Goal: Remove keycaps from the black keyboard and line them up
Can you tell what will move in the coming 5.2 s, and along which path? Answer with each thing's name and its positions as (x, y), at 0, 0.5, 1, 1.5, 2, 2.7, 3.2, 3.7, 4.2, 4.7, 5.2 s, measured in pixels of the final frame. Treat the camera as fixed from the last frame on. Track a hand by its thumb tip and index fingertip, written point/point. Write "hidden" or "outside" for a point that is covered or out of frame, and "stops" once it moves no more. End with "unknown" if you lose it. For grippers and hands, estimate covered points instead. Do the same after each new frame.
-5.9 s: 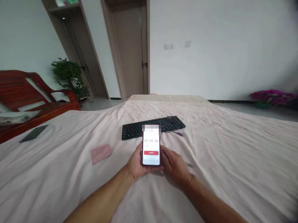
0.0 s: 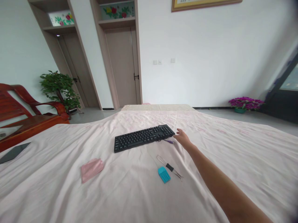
black wired keyboard: (144, 138) (143, 138) (145, 142) (145, 151) (149, 184) (137, 144) (144, 155) (147, 157) (153, 171) (152, 175) (154, 175)

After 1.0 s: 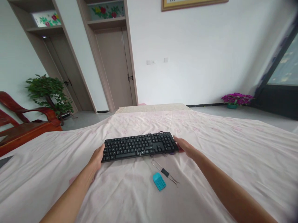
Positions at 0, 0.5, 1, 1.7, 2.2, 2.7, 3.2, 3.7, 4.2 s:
black wired keyboard: (140, 146) (139, 157) (145, 193) (131, 149) (138, 161) (141, 163) (147, 179) (147, 183) (147, 185)
left hand: (106, 145)/(109, 146) (96, 150)/(103, 154) (96, 167)/(103, 170) (81, 164)/(89, 163) (90, 163)/(96, 165) (97, 157)/(105, 158) (104, 152)/(113, 155) (102, 150)/(110, 152) (158, 171)/(152, 170)
right hand: (174, 136)/(173, 145) (181, 137)/(170, 148) (169, 144)/(158, 160) (165, 148)/(160, 155) (170, 135)/(170, 137) (172, 146)/(163, 153) (178, 159)/(163, 161) (165, 171)/(154, 167) (164, 169)/(154, 164)

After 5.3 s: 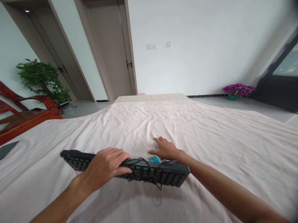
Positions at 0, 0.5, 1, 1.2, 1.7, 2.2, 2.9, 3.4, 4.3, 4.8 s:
black wired keyboard: (127, 168) (63, 156) (22, 155) (25, 157) (96, 162) (131, 160) (135, 160) (136, 160) (133, 162) (133, 161)
small pink cloth: (81, 165) (81, 165) (81, 165) (82, 164) (164, 126) (169, 128) stops
small teal brush: (155, 160) hidden hidden hidden (181, 133) (183, 140) (183, 142) (198, 138) (201, 139) (203, 139)
wire keycap puller with black handle: hidden (141, 145) (116, 155) (117, 155) hidden hidden hidden hidden hidden (204, 134)
left hand: (131, 170)/(127, 161) (63, 142)/(61, 141) (19, 137)/(16, 141) (22, 139)/(21, 143) (109, 143)/(106, 147) (144, 146)/(138, 150) (146, 147)/(142, 151) (146, 148)/(143, 152) (147, 142)/(148, 146) (148, 142)/(149, 146)
right hand: (149, 153)/(153, 140) (148, 147)/(142, 137) (86, 166)/(92, 153) (92, 159)/(95, 155) (167, 125)/(168, 126) (180, 122)/(182, 121) (178, 136)/(178, 129) (192, 134)/(189, 132) (202, 135)/(198, 131) (207, 136)/(205, 132)

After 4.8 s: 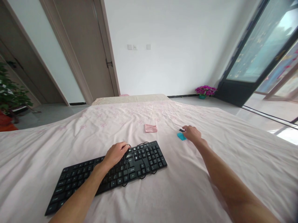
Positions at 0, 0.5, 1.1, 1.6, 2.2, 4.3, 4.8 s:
black wired keyboard: (111, 172) (110, 172) (107, 178) (97, 174) (106, 184) (71, 176) (81, 151)
left hand: (128, 146)/(130, 150) (126, 146)/(129, 150) (119, 149)/(123, 153) (113, 167)/(110, 163) (114, 182)/(113, 180) (81, 170)/(80, 167) (78, 138)/(83, 147)
right hand: (184, 133)/(182, 128) (182, 134)/(180, 130) (138, 147)/(134, 150) (143, 146)/(137, 149) (161, 181)/(148, 180) unknown

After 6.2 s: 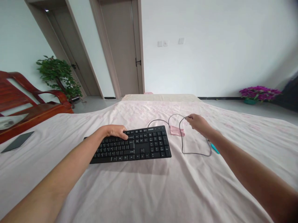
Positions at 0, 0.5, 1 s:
black wired keyboard: (127, 146) (123, 130) (123, 134)
left hand: (128, 140)/(127, 141) (116, 106)/(127, 122) (105, 123)/(118, 125)
right hand: (186, 119)/(187, 122) (132, 150)/(128, 152) (155, 139)/(147, 145)

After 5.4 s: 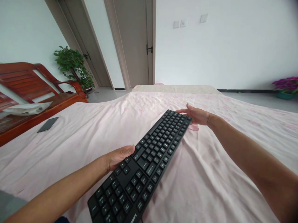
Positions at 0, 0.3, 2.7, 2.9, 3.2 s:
black wired keyboard: (148, 158) (138, 144) (167, 147) (167, 145) (173, 146)
left hand: (136, 147)/(145, 157) (126, 134)/(137, 139) (108, 167)/(109, 156) (127, 145)/(124, 137) (137, 147)/(133, 137)
right hand: (186, 105)/(177, 113) (176, 131)/(172, 131) (202, 134)/(197, 138) (204, 134)/(201, 134) (206, 137)/(204, 135)

